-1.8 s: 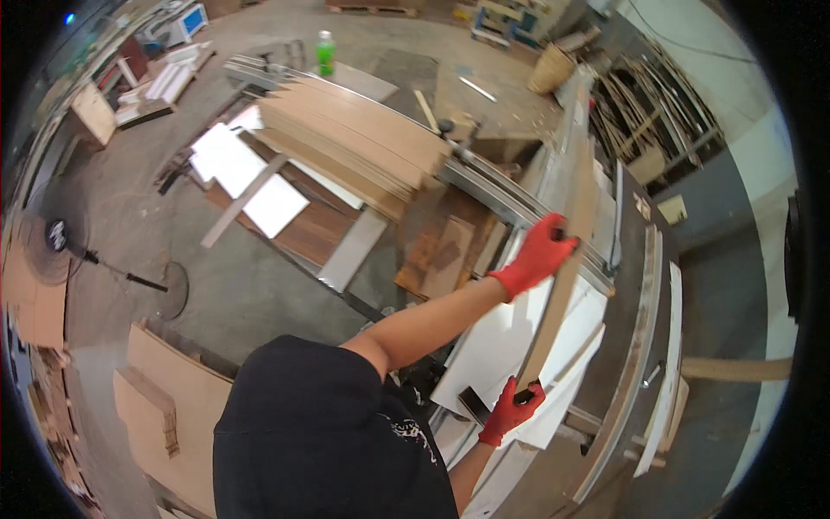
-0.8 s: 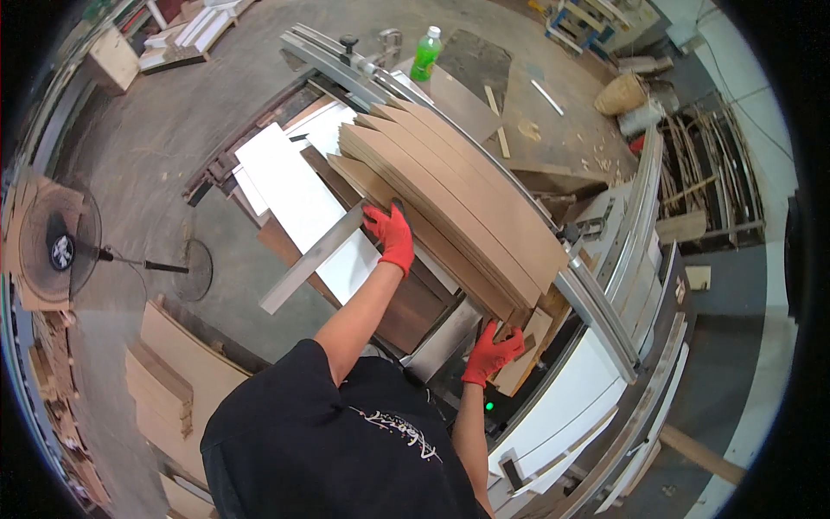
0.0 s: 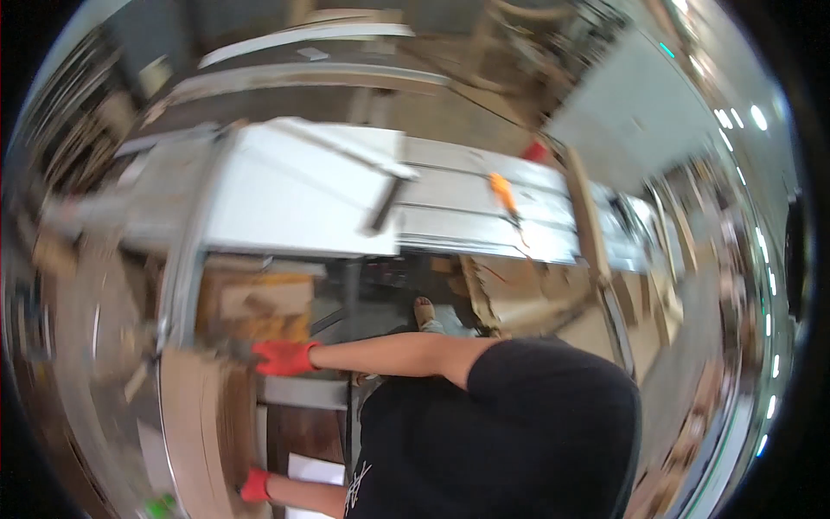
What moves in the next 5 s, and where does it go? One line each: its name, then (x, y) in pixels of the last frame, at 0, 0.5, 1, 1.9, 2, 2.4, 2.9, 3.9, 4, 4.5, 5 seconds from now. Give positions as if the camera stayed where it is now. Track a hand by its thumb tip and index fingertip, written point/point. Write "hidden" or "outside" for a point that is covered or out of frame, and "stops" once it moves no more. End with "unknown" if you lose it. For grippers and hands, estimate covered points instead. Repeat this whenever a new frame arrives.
bundle of brown MDF strips: (582, 221) (582, 221) (582, 221) (569, 202) (568, 199) (574, 205) (577, 183) (361, 146) (355, 146) (341, 110) (324, 56)
left hand: (246, 466)/(241, 478) (216, 322)/(205, 336) (469, 183)/(454, 168) (462, 196)/(444, 180) (459, 198)/(440, 182) (442, 209)/(424, 193) (489, 191)/(478, 173) (385, 167)/(372, 148) (374, 167)/(363, 148) (368, 91)/(355, 87) (357, 51)/(346, 47)
right hand: (259, 370)/(255, 352) (528, 218)/(540, 212) (585, 276)/(571, 277) (563, 237)/(576, 240) (563, 237)/(575, 243) (577, 233)/(583, 239) (576, 222)/(575, 226) (454, 249)/(438, 240) (450, 243)/(432, 241) (431, 210)/(415, 196) (341, 154)/(336, 139)

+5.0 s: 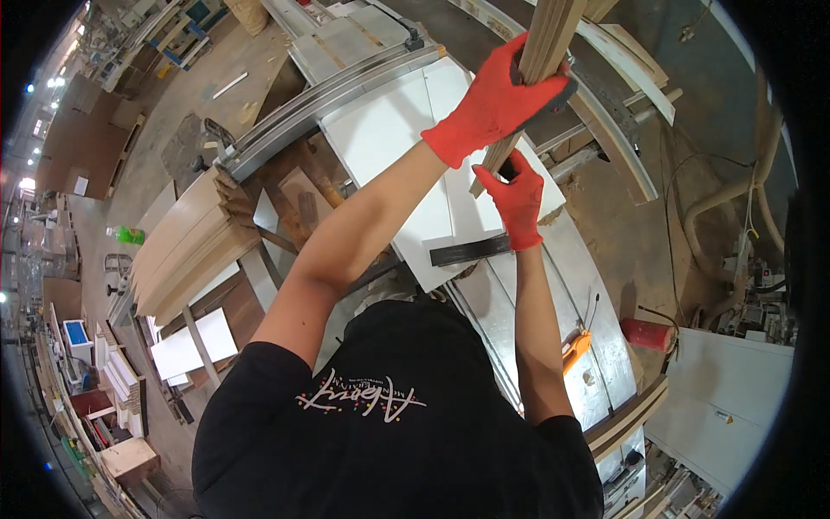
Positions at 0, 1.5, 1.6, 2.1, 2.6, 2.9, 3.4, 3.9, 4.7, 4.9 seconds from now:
bundle of brown MDF strips: (543, 54) (567, 117) (542, 122) (482, 133) (486, 146) (487, 157) (492, 144) (517, 163) (504, 147) (508, 138)
left hand: (566, 79)/(561, 63) (309, 118)/(283, 119) (312, 118)/(285, 118) (308, 116)/(282, 114) (481, 122)/(473, 119) (486, 134)/(477, 130) (468, 108)/(465, 108) (492, 126)/(478, 116) (493, 139)/(475, 118) (495, 139)/(476, 117)
right hand: (478, 167)/(492, 147) (522, 217)/(534, 217) (516, 220)/(528, 224) (466, 176)/(483, 190) (476, 188)/(500, 182) (485, 212)/(503, 196) (482, 200)/(505, 167) (498, 214)/(522, 191) (488, 89)/(484, 75) (476, 64)/(468, 52)

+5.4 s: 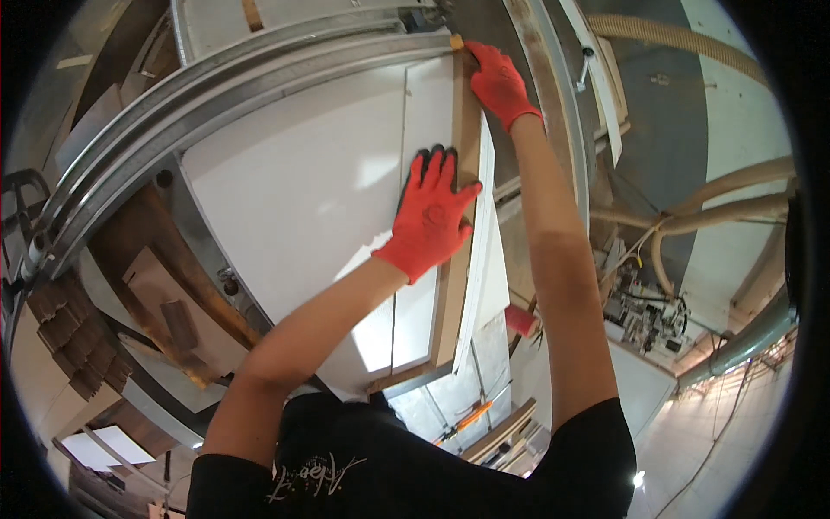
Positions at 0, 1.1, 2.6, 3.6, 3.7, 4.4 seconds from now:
bundle of brown MDF strips: (464, 201) (437, 223) (435, 203) (436, 199) stops
left hand: (467, 225)/(476, 185) (469, 210)/(449, 160) (472, 200)/(450, 151) stops
right hand: (475, 67)/(466, 44) (419, 269)/(462, 262) (423, 241)/(454, 240) (426, 236)/(454, 235) stops

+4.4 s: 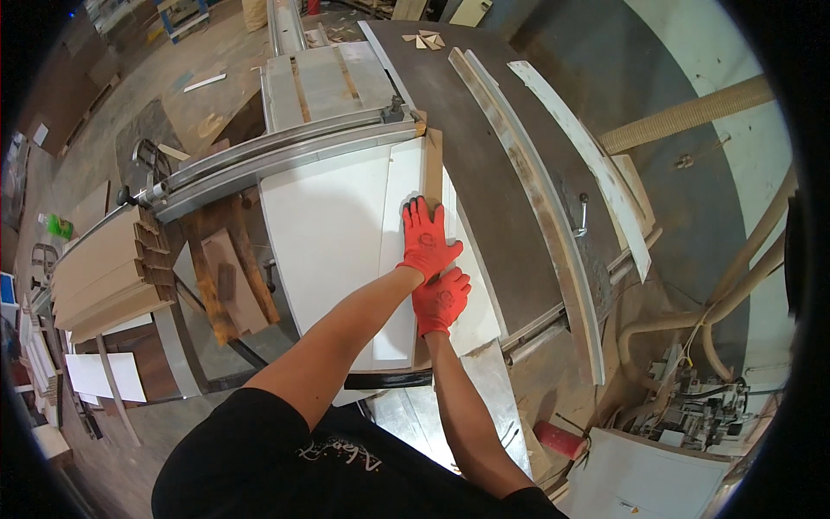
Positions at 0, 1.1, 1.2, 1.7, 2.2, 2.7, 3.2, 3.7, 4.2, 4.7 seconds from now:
bundle of brown MDF strips: (432, 244) (434, 241) (434, 241) (436, 245) (424, 266) (417, 260) (420, 261) (434, 252) stops
orange air blow gun: (475, 472) (475, 472) (475, 472) (475, 472) (475, 472) (490, 473) (564, 340) (482, 135) (457, 138) (534, 235)
right hand: (424, 273)/(447, 275) (428, 270)/(451, 270) (428, 271)/(451, 270) (426, 276)/(451, 276) (443, 325)/(473, 316) (465, 463)/(472, 464) (539, 350)/(555, 350) (462, 164)/(469, 157) (445, 153)/(452, 164) (524, 244)/(515, 244)

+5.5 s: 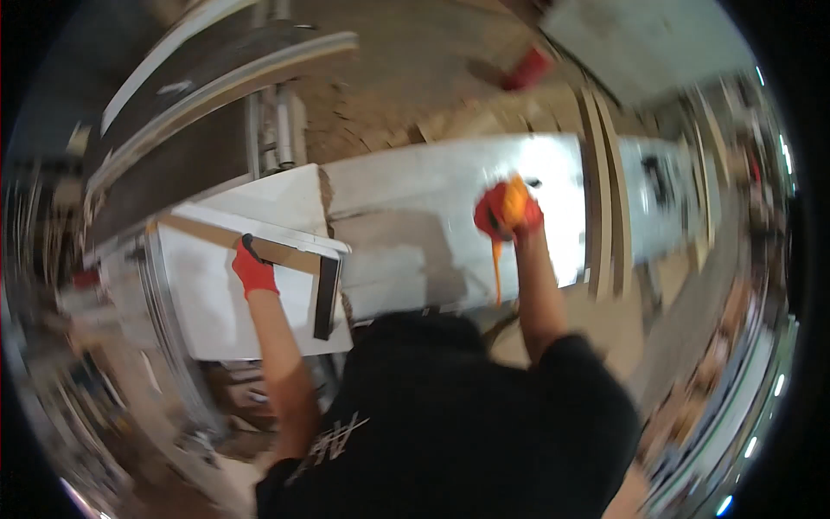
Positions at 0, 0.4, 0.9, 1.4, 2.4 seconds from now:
bundle of brown MDF strips: (244, 241) (250, 241) (227, 285) (251, 460) (306, 471)
orange air blow gun: (514, 202) (452, 225) (474, 199) hidden hidden
left hand: (254, 238)/(256, 235) (252, 234)/(258, 235) (253, 290)/(241, 282) (266, 458)/(260, 464) (307, 494)/(325, 488)
right hand: (526, 227)/(493, 222) (449, 245)/(457, 252) (453, 191)/(474, 157) (306, 390)/(281, 392) (276, 435)/(257, 418)

